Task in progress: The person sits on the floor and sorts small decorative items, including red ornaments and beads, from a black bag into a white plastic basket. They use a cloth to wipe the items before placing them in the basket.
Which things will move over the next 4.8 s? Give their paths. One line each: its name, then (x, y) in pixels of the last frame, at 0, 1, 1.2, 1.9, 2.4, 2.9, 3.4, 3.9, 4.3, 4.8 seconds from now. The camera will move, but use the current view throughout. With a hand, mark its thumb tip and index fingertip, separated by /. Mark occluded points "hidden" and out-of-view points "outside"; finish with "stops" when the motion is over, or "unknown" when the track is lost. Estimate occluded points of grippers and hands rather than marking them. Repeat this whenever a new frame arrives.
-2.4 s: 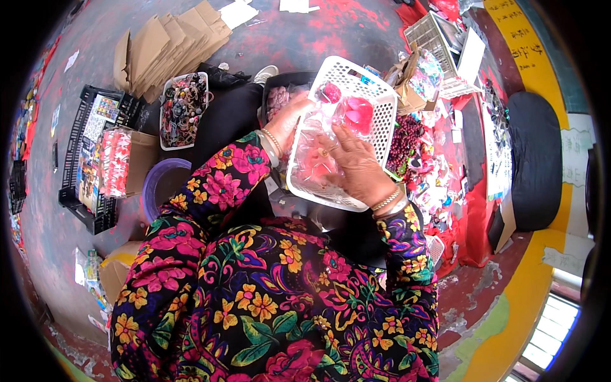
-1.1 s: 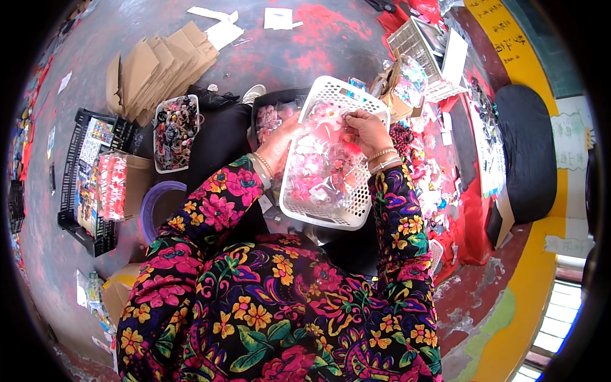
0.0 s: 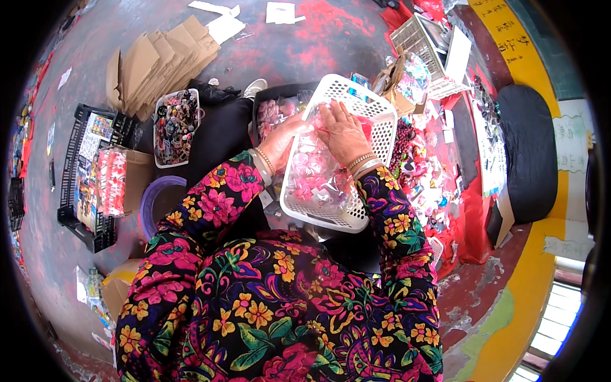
white perforated plastic basket: (338, 153) (331, 141) (329, 140) (233, 156) (229, 155) (236, 151) (248, 144) (273, 140) (256, 141) (237, 144)
clear packet with coral-pink doll ornament: (320, 119) (315, 113) (312, 110) (214, 131) (208, 138) (216, 129) (224, 125) (249, 123) (229, 129) (213, 133)
left hand: (305, 125)/(317, 118) (299, 113)/(313, 111) (289, 111)/(306, 109) (191, 153)/(202, 142) (188, 157)/(202, 151) (196, 152)/(215, 146) (203, 146)/(221, 140) (240, 142)/(242, 122) (223, 149)/(218, 128) (206, 150)/(207, 134)
right hand: (320, 131)/(324, 105) (391, 121)/(405, 109) (398, 152)/(379, 137) (283, 147)/(269, 134) (282, 155)/(269, 140) (288, 153)/(276, 136) (295, 151)/(281, 136) (322, 147)/(311, 136) (311, 136)/(300, 135) (321, 115)/(306, 114)

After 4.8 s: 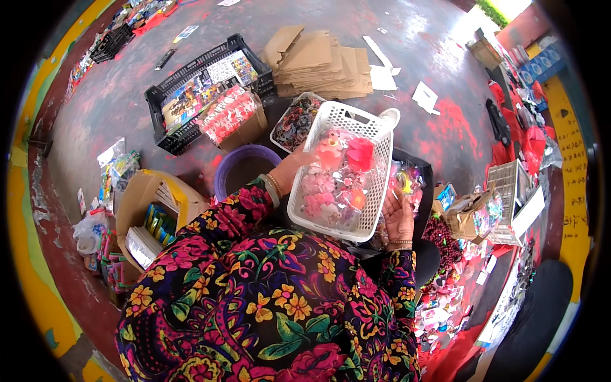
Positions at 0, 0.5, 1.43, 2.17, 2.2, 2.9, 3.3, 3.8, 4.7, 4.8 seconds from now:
white perforated plastic basket: (341, 171) (333, 172) (329, 171) (327, 171) (327, 171) (326, 171) (326, 170) stops
clear packet with coral-pink doll ornament: (329, 149) (320, 146) stops
left hand: (317, 156)/(324, 146) (300, 160)/(308, 154) (297, 158)/(308, 160) (299, 159)/(310, 159) (297, 159)/(309, 159) (294, 159)/(307, 159) (289, 156)/(303, 157) (292, 151)/(307, 153) (289, 155)/(299, 157) (294, 159)/(303, 157)
right hand: (408, 196)/(396, 189) (413, 200)/(410, 196) (377, 225)/(389, 217) (371, 226)/(382, 209) (371, 226)/(380, 210) (366, 235)/(375, 229) (377, 233)/(380, 228) (423, 212)/(423, 200) (421, 210)/(413, 202) (425, 216)/(419, 209)

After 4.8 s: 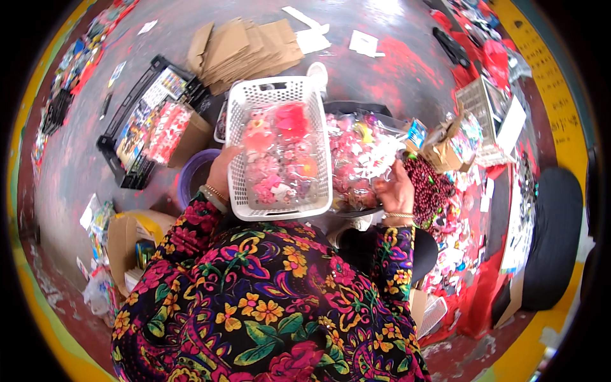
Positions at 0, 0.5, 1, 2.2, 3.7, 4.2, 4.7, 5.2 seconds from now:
clear packet of small multicolored flower ornaments: (380, 151) (319, 164) (270, 179) (259, 182) (267, 184) (267, 181) (264, 178) (269, 178)
clear packet with light pink bow: hidden hidden hidden hidden hidden (367, 158) (368, 156) (313, 153)
left hand: (239, 152)/(249, 147) (244, 145)/(256, 138) (247, 140)/(259, 132) (242, 141)/(262, 138) (238, 147)/(258, 146) (241, 148)/(261, 145) (238, 143)/(253, 142) (248, 149)/(254, 136)
right hand: (397, 162)/(388, 156) (337, 155)/(327, 149) (282, 183)/(284, 176) (286, 179)/(272, 162) (347, 175)/(348, 179) (377, 158)/(377, 155) (380, 155)/(382, 147) (321, 150)/(322, 142)

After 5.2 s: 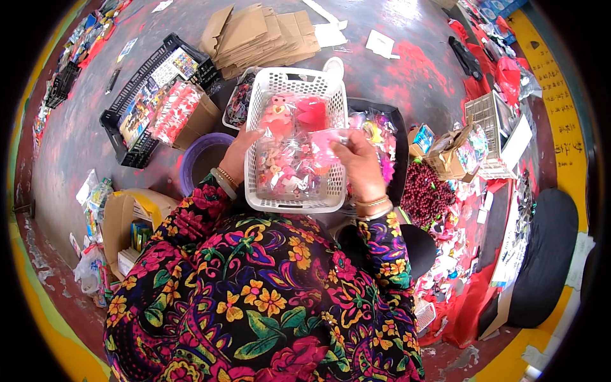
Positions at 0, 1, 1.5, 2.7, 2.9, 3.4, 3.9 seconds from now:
clear packet with light pink bow: (327, 146) (300, 147) (296, 150) stops
left hand: (260, 135)/(267, 122) (262, 133)/(270, 123) (262, 139)/(270, 129) (253, 136)/(265, 140) (252, 137)/(264, 140) (255, 136)/(266, 140) (254, 134)/(266, 135)
right hand: (335, 144)/(336, 136) (302, 174)/(296, 156) (368, 145)/(369, 127) (334, 183)/(347, 174) (335, 184)/(342, 181) (335, 183)/(334, 186) (376, 175)/(375, 176)

